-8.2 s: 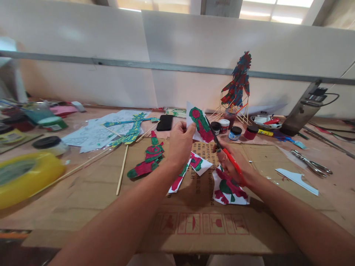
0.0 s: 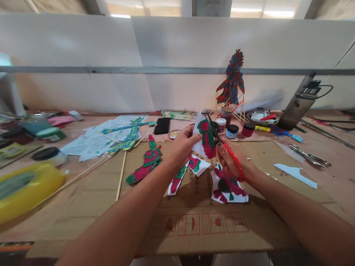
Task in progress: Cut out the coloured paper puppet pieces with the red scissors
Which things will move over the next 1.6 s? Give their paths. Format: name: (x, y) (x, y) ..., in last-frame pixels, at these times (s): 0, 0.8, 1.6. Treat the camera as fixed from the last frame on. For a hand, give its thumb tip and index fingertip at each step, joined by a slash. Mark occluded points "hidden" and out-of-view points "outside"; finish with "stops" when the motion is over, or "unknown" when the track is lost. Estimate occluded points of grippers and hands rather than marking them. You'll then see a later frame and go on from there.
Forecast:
red-handled scissors: (223, 146) (224, 145) (234, 139)
green and magenta paper puppet piece with rosette: (206, 137) (205, 135) (209, 159)
left hand: (206, 136)/(202, 133) (205, 134)/(201, 132) (213, 151)/(208, 147)
right hand: (212, 144)/(214, 152) (215, 142)/(218, 151) (221, 143)/(221, 136)

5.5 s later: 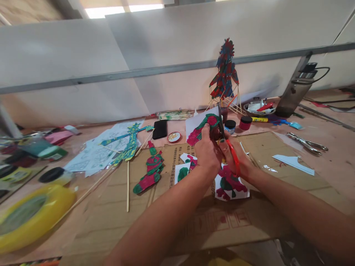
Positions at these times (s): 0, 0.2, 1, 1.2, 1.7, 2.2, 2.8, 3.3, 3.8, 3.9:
left hand: (207, 123)/(211, 128) (207, 122)/(211, 127) (206, 123)/(209, 126) (206, 123)/(209, 127) (207, 122)/(209, 127) (208, 122)/(208, 127) (208, 120)/(207, 126) (207, 120)/(206, 127) (204, 121)/(202, 126) (204, 121)/(201, 127)

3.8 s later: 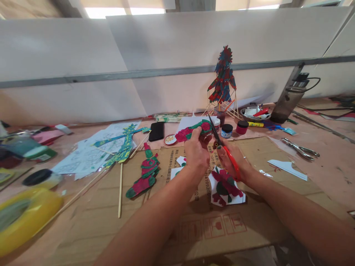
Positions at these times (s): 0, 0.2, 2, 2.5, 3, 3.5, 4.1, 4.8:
green and magenta paper puppet piece with rosette: (192, 130) (192, 130) (187, 125) (187, 123) (190, 123) stops
left hand: (202, 125)/(199, 130) (201, 125)/(199, 131) (198, 124)/(191, 129) (195, 123)/(190, 127) (200, 124)/(195, 126) (202, 124)/(197, 125) stops

